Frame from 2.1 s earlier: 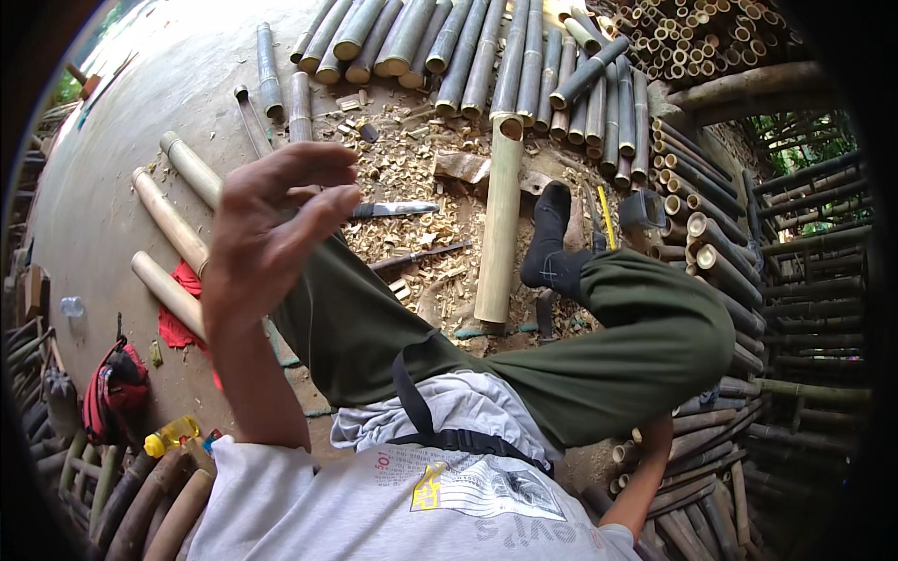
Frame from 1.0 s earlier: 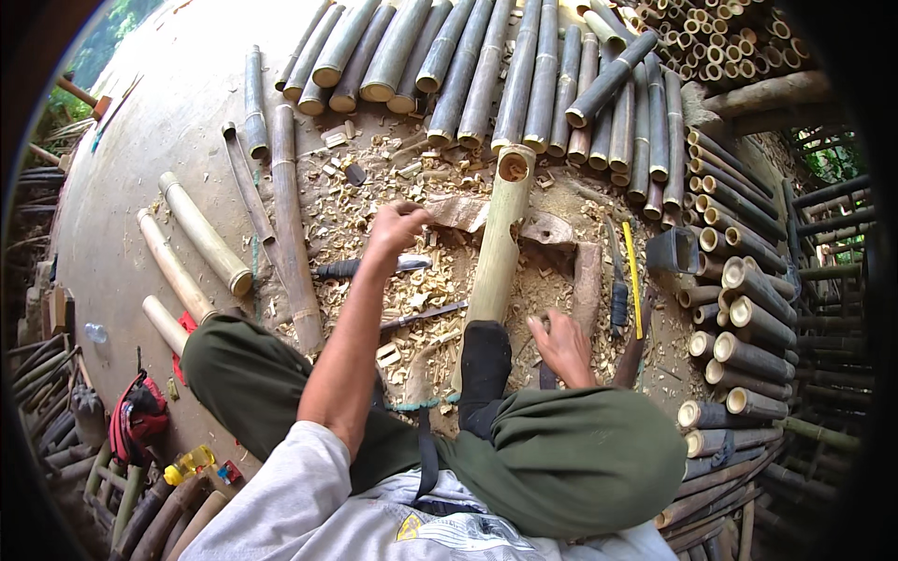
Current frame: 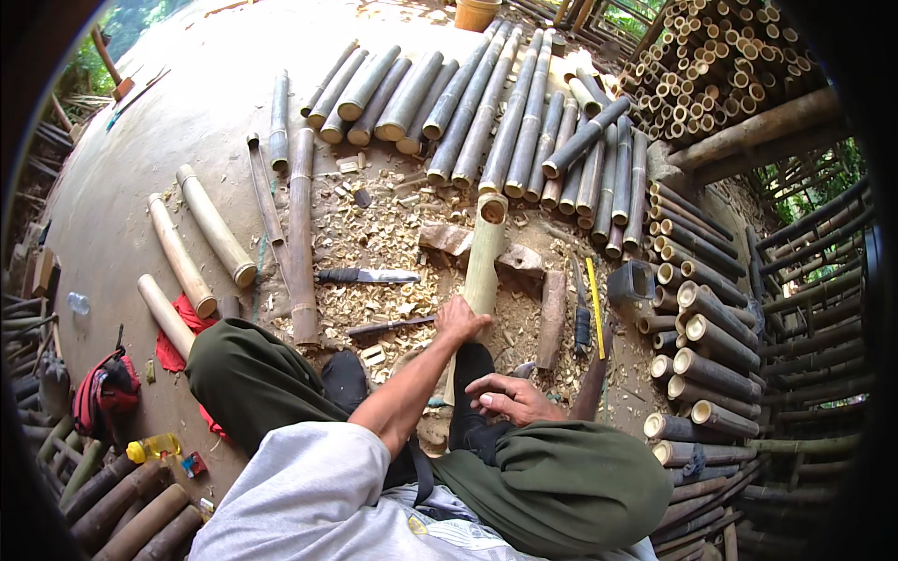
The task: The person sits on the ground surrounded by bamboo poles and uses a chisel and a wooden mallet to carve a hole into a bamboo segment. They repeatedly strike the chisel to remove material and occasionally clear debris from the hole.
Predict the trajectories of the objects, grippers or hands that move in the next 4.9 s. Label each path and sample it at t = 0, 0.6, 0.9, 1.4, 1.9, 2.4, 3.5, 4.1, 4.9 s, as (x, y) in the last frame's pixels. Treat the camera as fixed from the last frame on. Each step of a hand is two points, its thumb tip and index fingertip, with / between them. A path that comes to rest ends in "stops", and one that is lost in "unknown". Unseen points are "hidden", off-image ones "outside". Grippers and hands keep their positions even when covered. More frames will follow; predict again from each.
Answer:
large knife with black handle: (365, 276) (366, 284) (372, 262) (580, 287) (515, 275) stops
dark blue-grey bamboo pole: (586, 136) (586, 136) (586, 136) (586, 136) (586, 136) (586, 136) (586, 133) (610, 157) (604, 160)
left hand: (491, 321)/(461, 311) (326, 297)/(324, 278) (333, 278)/(325, 267) (491, 297)/(474, 271) (414, 256)/(404, 243) (536, 349)/(536, 305) (510, 205)/(500, 203) stops
right hand: (483, 398)/(468, 392) (543, 343)/(569, 331) (537, 338)/(551, 329) (547, 305)/(547, 300) (507, 310)/(525, 296) (588, 259)/(551, 240) (543, 160)/(565, 172) (599, 205)/(614, 212) (620, 256)/(656, 249)

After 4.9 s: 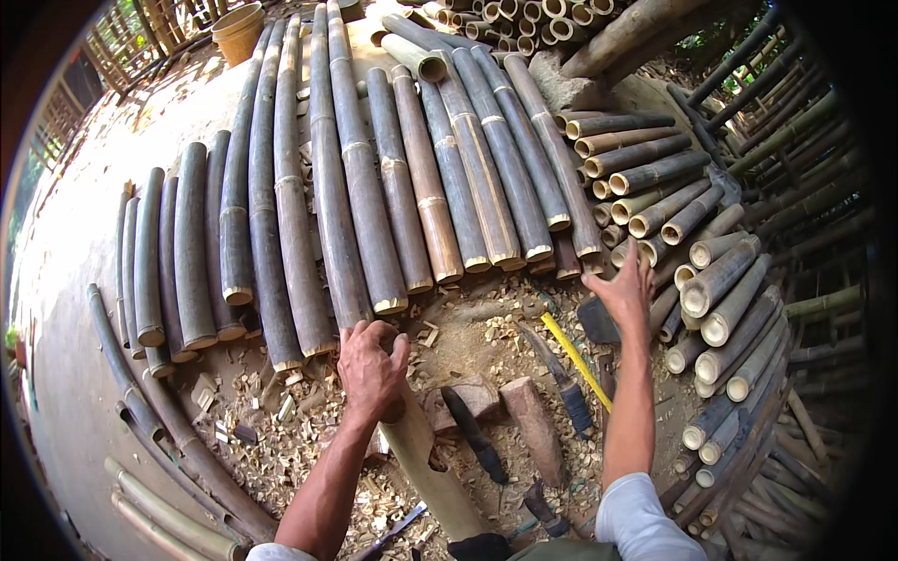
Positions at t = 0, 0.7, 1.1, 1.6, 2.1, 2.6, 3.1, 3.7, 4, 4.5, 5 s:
dark blue-grey bamboo pole: (501, 147) (501, 147) (501, 147) (501, 147) (501, 147) (501, 147) (501, 147) (501, 147) (501, 147) (506, 148) (523, 147)
brown bamboo pole with tan stripe: (477, 161) (477, 161) (501, 144) (495, 153) (478, 162) (474, 169) (480, 178) (486, 186) (453, 177) (424, 179) (424, 179)
right hand: (590, 277)/(633, 237) (525, 243)/(527, 214) (557, 240)/(548, 234) (560, 237)/(515, 256) (518, 258)/(503, 268) (508, 263)/(492, 271) (500, 260)/(492, 265) (522, 341)/(551, 323) (481, 295)/(504, 280) (528, 244)/(558, 230) (578, 221)/(561, 225)

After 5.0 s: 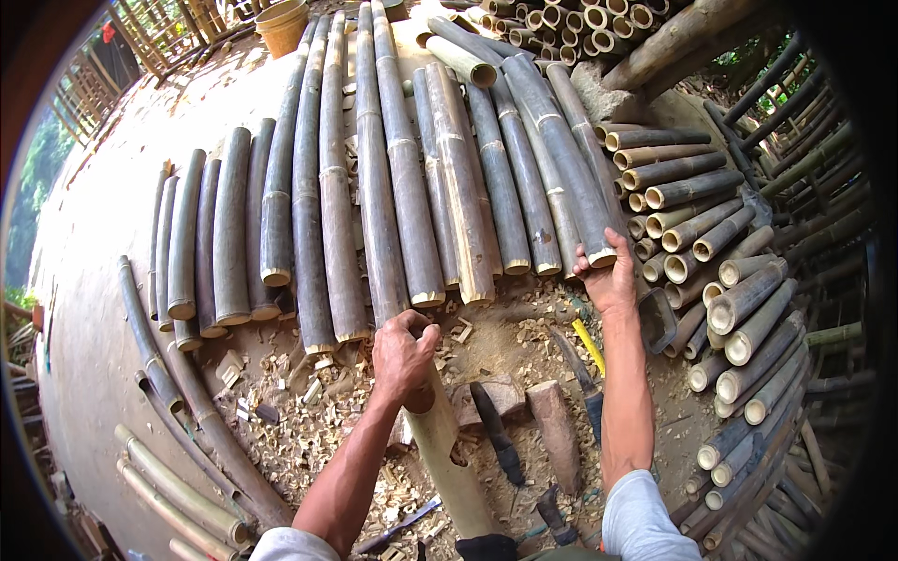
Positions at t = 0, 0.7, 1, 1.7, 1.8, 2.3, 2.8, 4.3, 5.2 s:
dark blue-grey bamboo pole: (558, 154) (559, 151) (531, 159) (523, 163) stops
slender grey-brown bamboo pole: (586, 140) (586, 140) (586, 140) (619, 146) (627, 143) (602, 157) (591, 160) stops
left hand: (429, 328)/(423, 328) (429, 330)/(420, 329) (433, 330)/(427, 329) (426, 331)/(420, 330) (424, 331)/(418, 330) (430, 330)/(425, 329) (439, 317)/(429, 324) (481, 457)/(443, 451) (364, 486)/(366, 479)
right hand: (608, 230)/(591, 233) (596, 245)/(582, 246) (536, 250)/(557, 240) (675, 209)/(676, 216) (696, 200)/(682, 214) (637, 244)/(651, 242) (557, 238)/(564, 228) (557, 457)/(577, 447) (516, 460)/(537, 442)

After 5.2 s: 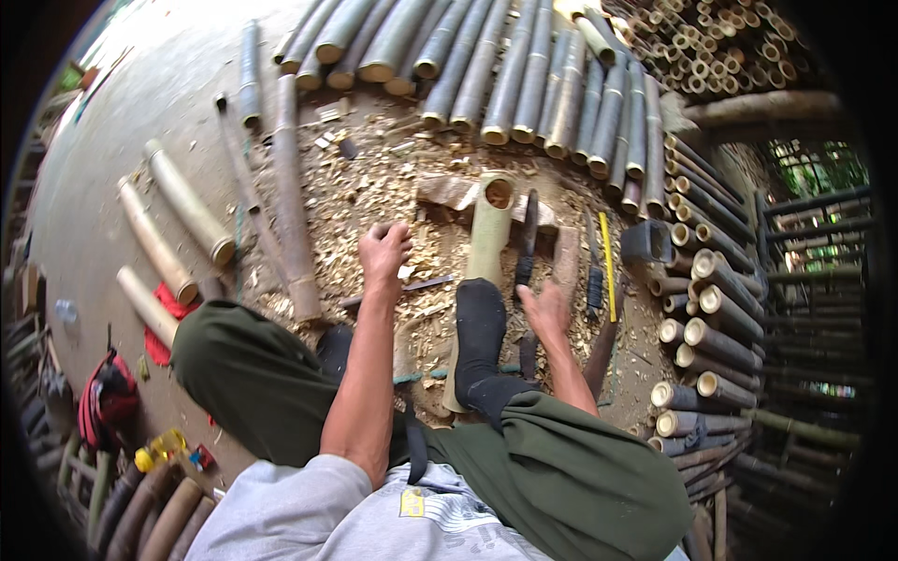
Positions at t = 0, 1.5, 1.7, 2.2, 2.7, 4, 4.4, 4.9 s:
pale green bamboo segment with carved holes: (485, 259) (485, 259) (485, 259) (485, 259) (485, 259) (469, 267) (461, 272) (458, 278)
metal chisel with dark handle: (410, 288) (414, 280) (390, 244) (368, 182) (366, 206) stops
brown bamboo pole with tan stripe: (567, 93) (571, 93) (592, 105) (576, 85) stops
left hand: (413, 224)/(412, 227) (409, 293)/(408, 286) (379, 260)/(378, 259) (381, 220)/(374, 205) (509, 44)/(565, 10) (518, 196)/(502, 193) (511, 204)/(497, 197) (507, 206)/(497, 197)
right hand: (524, 293)/(543, 293) (574, 144)/(567, 150) (586, 157)/(579, 162) (558, 138)/(588, 145) (583, 229)/(595, 229) (669, 231)/(676, 236) (685, 220)/(694, 222) (680, 191)/(688, 181)

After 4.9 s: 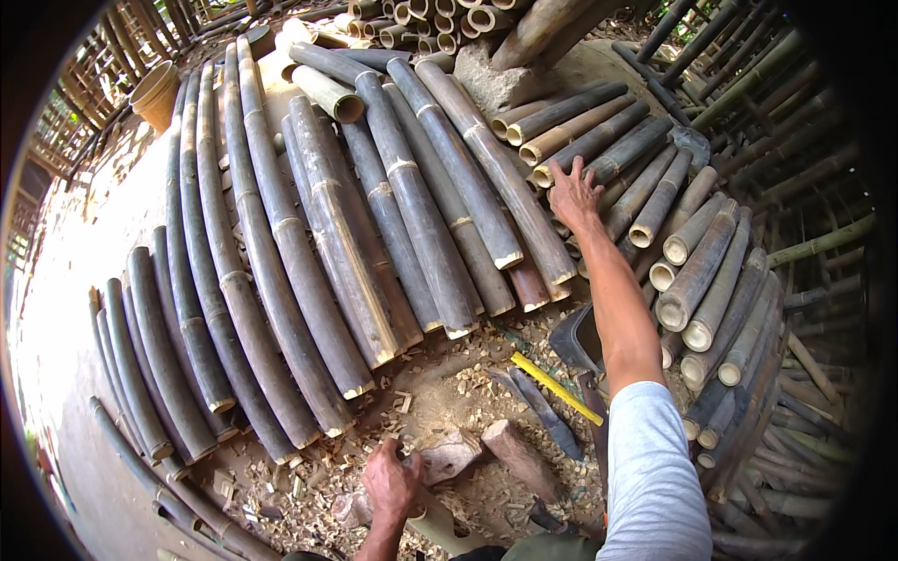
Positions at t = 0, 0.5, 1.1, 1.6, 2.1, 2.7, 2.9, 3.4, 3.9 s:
pale green bamboo segment with carved holes: (438, 526) (445, 531) (436, 523) (438, 525) (434, 523) (441, 519) (434, 522) (441, 508) outside
dark brown bamboo pole: (661, 198) (661, 198) (661, 198) (661, 198) (661, 198) (685, 204) (656, 200) (627, 276) outside
left hand: (414, 455)/(397, 450) (416, 457)/(399, 453) (414, 453)/(397, 449) (415, 453)/(397, 448) (411, 453)/(396, 449) (423, 451)/(406, 444) (406, 453)/(389, 449) (412, 435)/(394, 433) outside/(301, 527)
right hand: (562, 187)/(562, 163) (588, 190)/(603, 170) (593, 193)/(586, 197) (637, 175)/(650, 180) (599, 229)/(616, 221) (667, 219)/(673, 230) (659, 224)/(640, 219) (598, 372)/(594, 344) outside/(449, 533)

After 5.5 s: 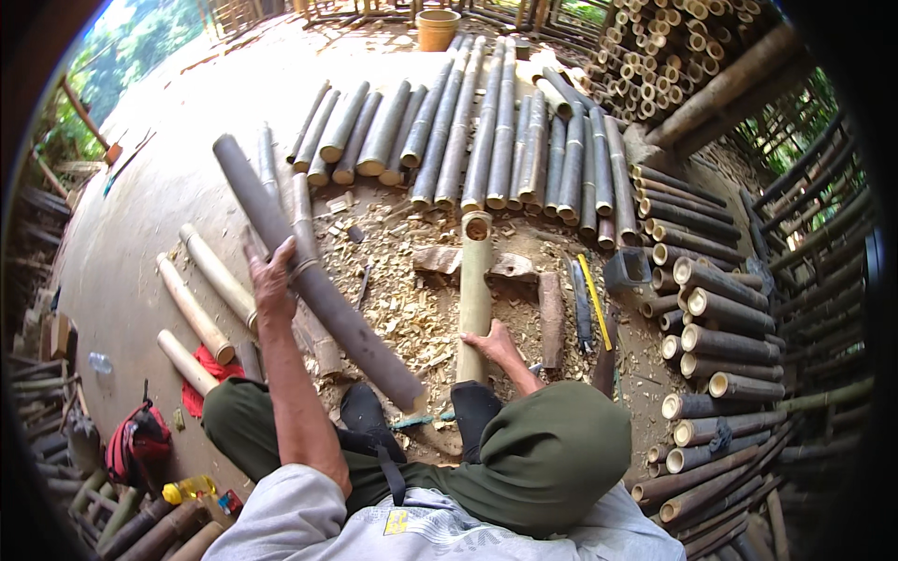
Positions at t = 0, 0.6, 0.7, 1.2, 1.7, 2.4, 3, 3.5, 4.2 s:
pale green bamboo segment with carved holes: (474, 302) (439, 293) stops
large knife with black handle: (579, 303) (576, 298) (571, 293) (595, 323) (536, 352) (538, 294) (508, 301) (539, 284) hidden
dark brown bamboo pole: (312, 280) (262, 254) (297, 265) (353, 282) (386, 207) (511, 279) (496, 285) (489, 286) (411, 212)
left hand: (276, 242)/(254, 229) (247, 248)/(254, 240) (291, 256)/(295, 252) (351, 260)/(362, 264) (466, 249)/(441, 222) (592, 309)/(575, 263) (580, 302)/(563, 264) (572, 302)/(556, 263) (501, 237)/(472, 216)
right hand: (458, 337)/(481, 329) (575, 317)/(591, 314) (569, 321)/(586, 313) (588, 339)/(583, 334) (526, 362)/(518, 360) (534, 343)/(536, 338) (536, 343)/(537, 336) (556, 344)/(557, 337) (576, 316)/(578, 311)

